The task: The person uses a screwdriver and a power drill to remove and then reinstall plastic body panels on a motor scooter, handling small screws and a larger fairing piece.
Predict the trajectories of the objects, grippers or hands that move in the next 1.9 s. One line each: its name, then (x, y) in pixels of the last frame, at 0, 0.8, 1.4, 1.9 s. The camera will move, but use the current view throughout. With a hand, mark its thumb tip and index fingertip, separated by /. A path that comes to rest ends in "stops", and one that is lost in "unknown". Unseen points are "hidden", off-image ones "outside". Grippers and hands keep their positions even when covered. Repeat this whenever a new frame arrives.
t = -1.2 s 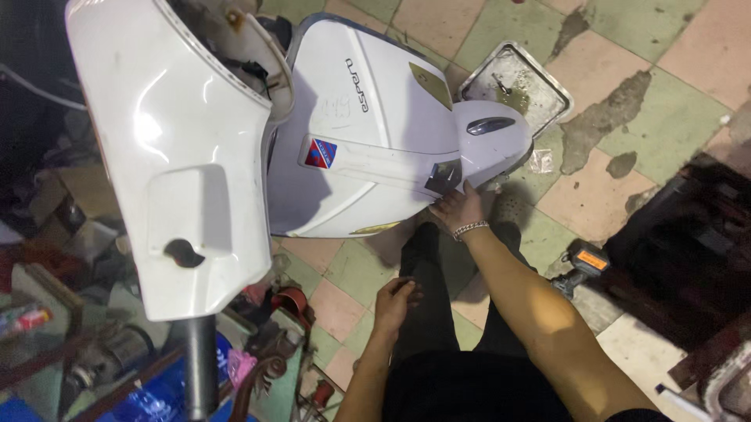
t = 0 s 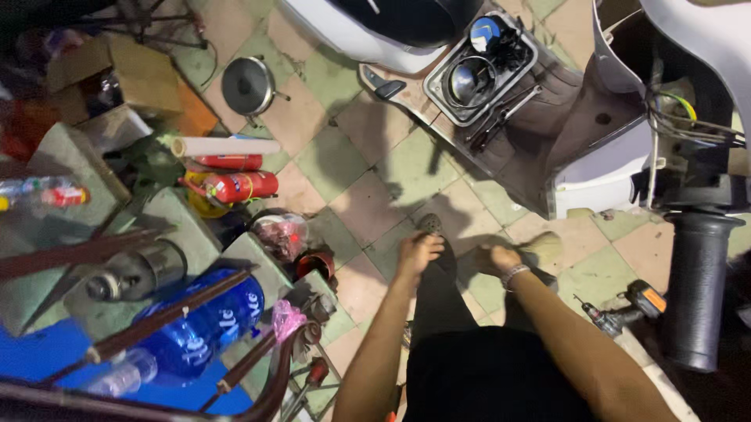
black-handled screwdriver: hidden (414, 70) (420, 118) (396, 229)
left hand: (432, 235)/(436, 233) (449, 290)/(450, 295) (412, 128)/(404, 119) (420, 228)/(424, 222)
right hand: (404, 302)/(390, 301) (488, 281)/(477, 278) (448, 248)/(444, 244) (458, 296)/(467, 283)

